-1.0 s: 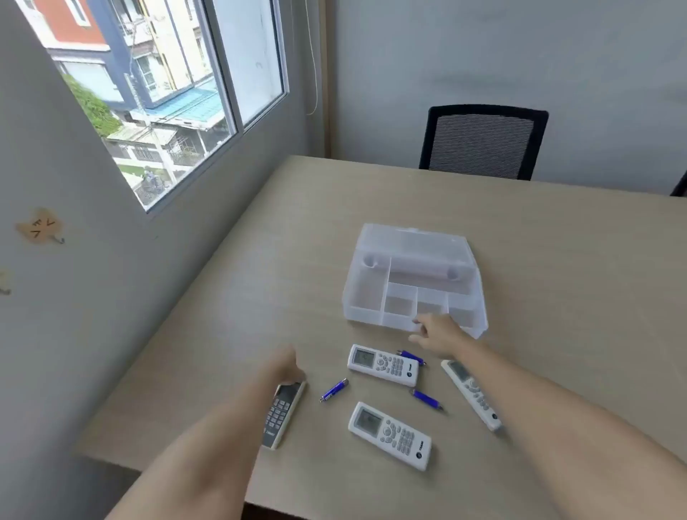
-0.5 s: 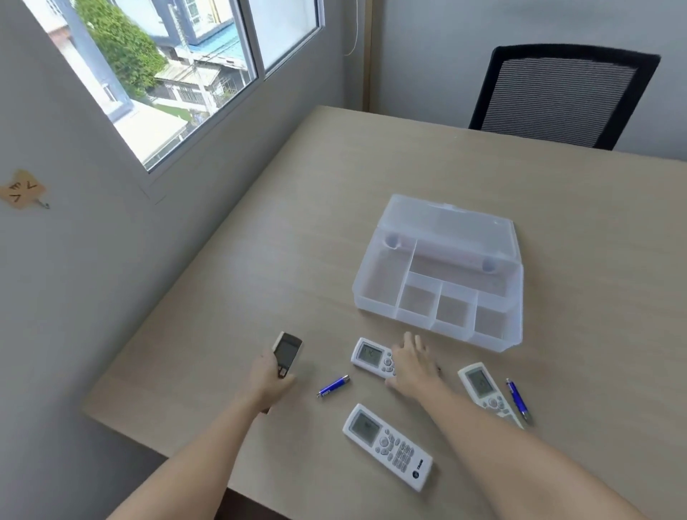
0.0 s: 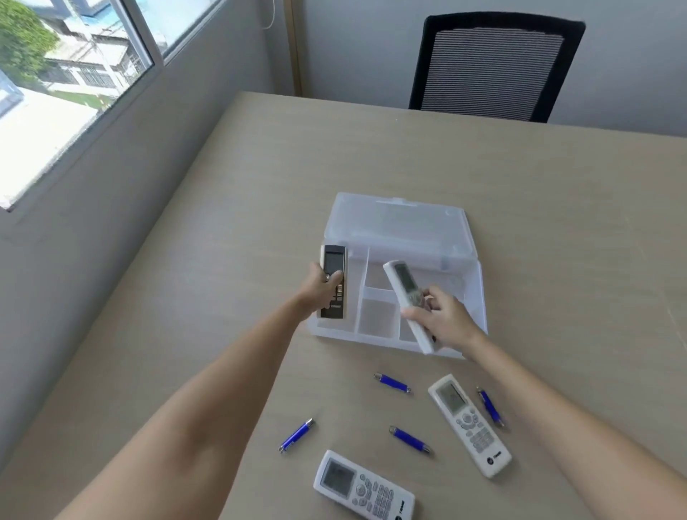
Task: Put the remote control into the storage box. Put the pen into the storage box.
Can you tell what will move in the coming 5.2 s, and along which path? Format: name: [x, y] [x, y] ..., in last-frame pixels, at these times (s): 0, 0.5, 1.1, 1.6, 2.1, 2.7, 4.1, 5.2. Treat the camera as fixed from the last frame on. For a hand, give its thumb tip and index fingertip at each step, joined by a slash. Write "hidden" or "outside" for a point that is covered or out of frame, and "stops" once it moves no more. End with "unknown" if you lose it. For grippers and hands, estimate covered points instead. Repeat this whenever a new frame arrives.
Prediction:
dark-faced remote control: [334, 282] [348, 302] stops
small white remote control: [411, 306] [406, 279] [399, 284] [405, 289] [405, 289] hidden hidden hidden
wide white remote control: [364, 490] [364, 490] [364, 490] [371, 492] [381, 329] [405, 286] hidden hidden
long white remote control: [469, 425] [469, 425] [469, 425] [467, 422] [500, 360] [478, 274] [405, 278] [405, 278]
blue pen: [297, 434] [297, 434] [297, 434] [297, 434] [297, 434] [297, 434] [297, 434] [446, 331]
blue pen: [393, 383] [393, 383] [393, 383] [393, 383] [393, 383] [393, 383] [391, 380] [458, 338]
left hand: [340, 273]/[329, 275] [347, 297]/[337, 294] [342, 300]/[341, 289] [356, 518]/[374, 466] [376, 357]/[382, 318] [418, 277]/[418, 278] [331, 383]/[319, 369] [447, 314]/[450, 316]
right hand: [401, 312]/[412, 306] [403, 289]/[394, 271] [410, 281]/[404, 266] [457, 451]/[483, 428] [491, 377]/[503, 357] [488, 268]/[481, 272] [387, 382]/[395, 377] [500, 319]/[493, 323]

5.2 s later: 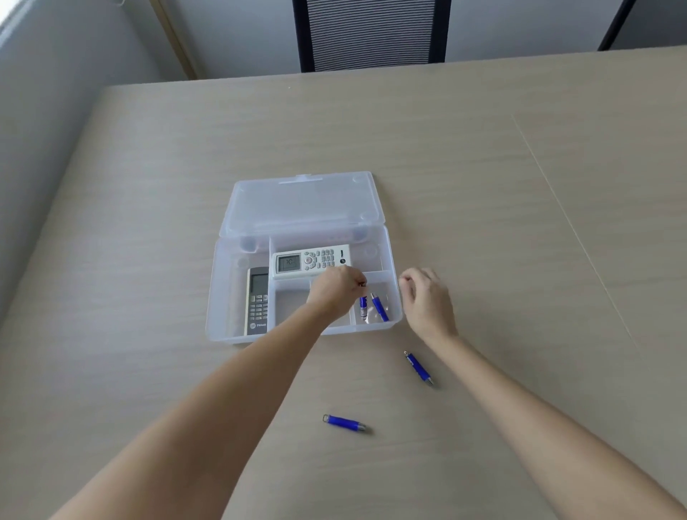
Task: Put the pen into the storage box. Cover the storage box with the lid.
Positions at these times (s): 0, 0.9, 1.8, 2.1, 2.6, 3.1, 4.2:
blue pen: [346, 423] [352, 424] [372, 310] [370, 308] [370, 308] [370, 308] hidden
blue pen: [419, 368] [382, 300] [386, 307] [386, 307] [386, 307] [386, 307] hidden
translucent storage box lid: [303, 204] [303, 204] [303, 204] [303, 204] [303, 202] [301, 175] [307, 276]
left hand: [358, 289]/[363, 289] [338, 419]/[342, 401] [372, 289]/[374, 284] [349, 286]/[354, 279] [217, 296]/[208, 270] [216, 294]/[208, 269] [271, 325]/[199, 300]
right hand: [408, 281]/[403, 287] [377, 283]/[382, 286] [394, 273]/[399, 258] [393, 278]/[399, 262] [375, 228]/[380, 218] [388, 194]/[377, 182] [342, 323]/[405, 269]

